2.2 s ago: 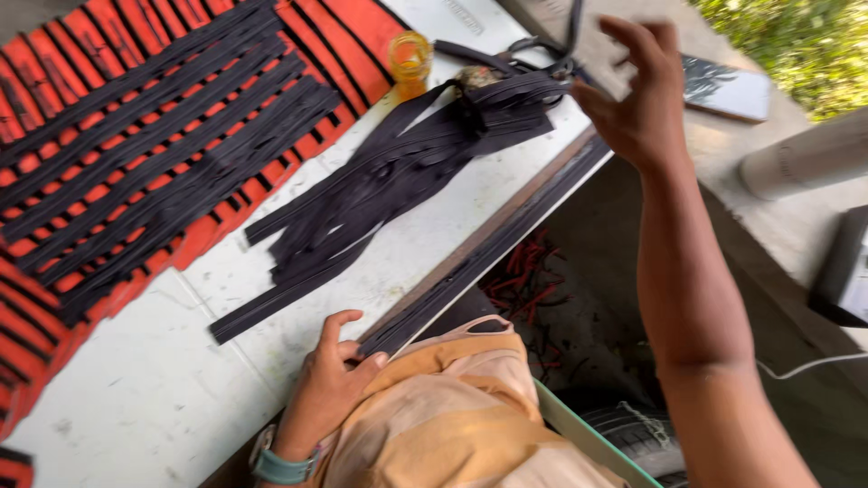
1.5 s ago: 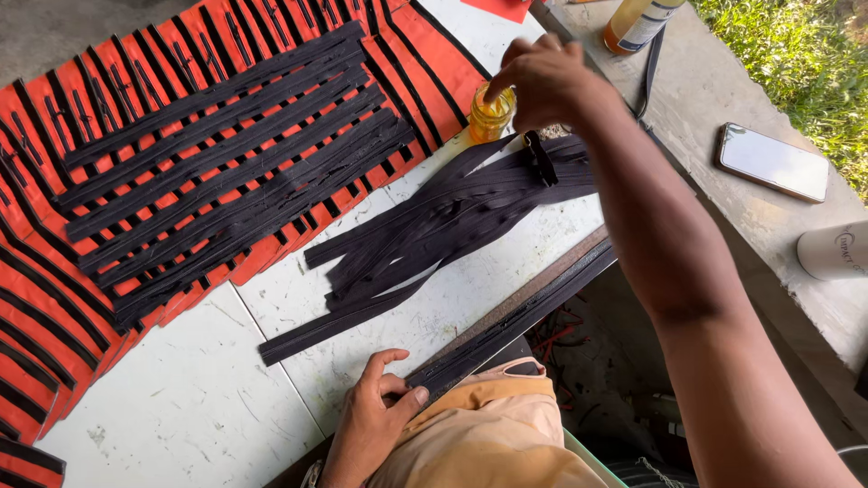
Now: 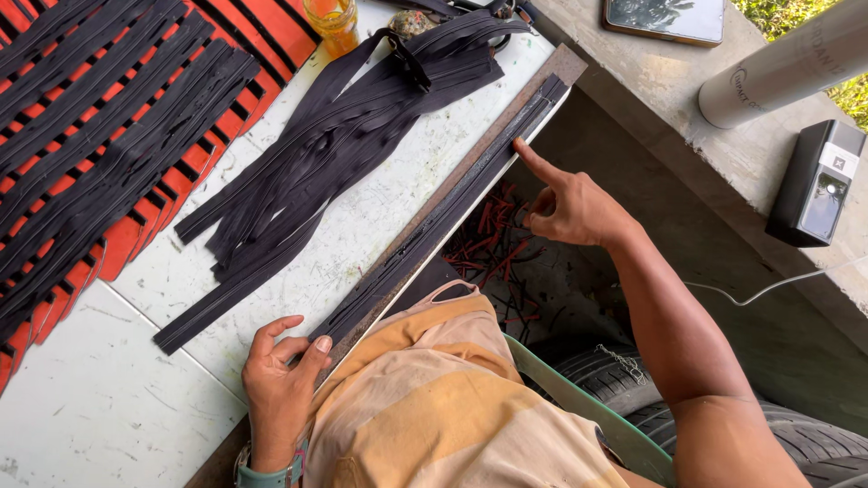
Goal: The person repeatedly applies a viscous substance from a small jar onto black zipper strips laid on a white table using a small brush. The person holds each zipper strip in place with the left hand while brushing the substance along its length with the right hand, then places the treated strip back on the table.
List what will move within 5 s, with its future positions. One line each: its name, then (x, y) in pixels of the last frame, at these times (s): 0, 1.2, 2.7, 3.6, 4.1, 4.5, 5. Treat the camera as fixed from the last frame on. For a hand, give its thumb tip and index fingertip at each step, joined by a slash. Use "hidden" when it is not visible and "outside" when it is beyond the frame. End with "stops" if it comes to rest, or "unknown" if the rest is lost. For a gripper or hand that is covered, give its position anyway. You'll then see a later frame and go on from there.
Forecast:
small jar of amber glue: (332, 22) (332, 22) (324, 10) outside outside (342, 30) (342, 30)
right hand: (535, 219)/(522, 134) (474, 266)/(447, 239) (359, 31)/outside outside (351, 22)/outside (387, 42)/outside (450, 323)/(455, 226)

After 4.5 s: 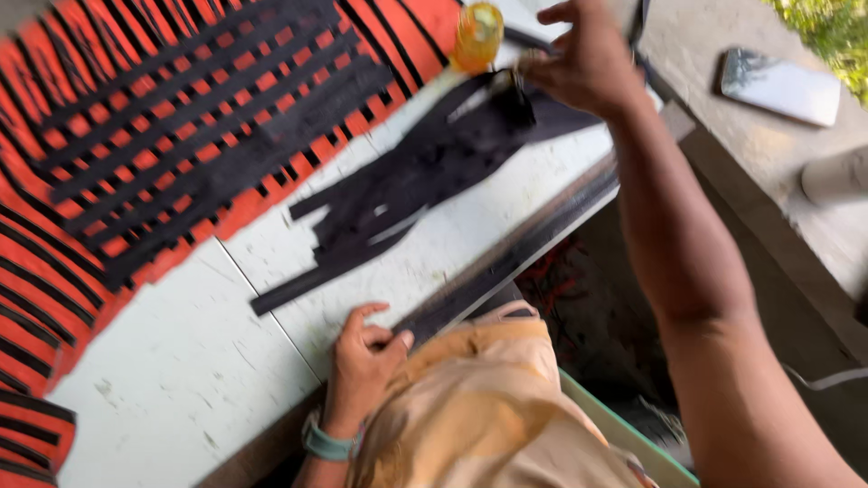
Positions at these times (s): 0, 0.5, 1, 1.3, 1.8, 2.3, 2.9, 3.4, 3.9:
right hand: (515, 66)/outside (520, 340)/(542, 247) (498, 355)/(485, 294) (466, 377)/(427, 336) (502, 360)/(465, 317) (554, 68)/(511, 22) (527, 48)/(483, 40) (545, 217)/(516, 120) (521, 372)/(499, 283)

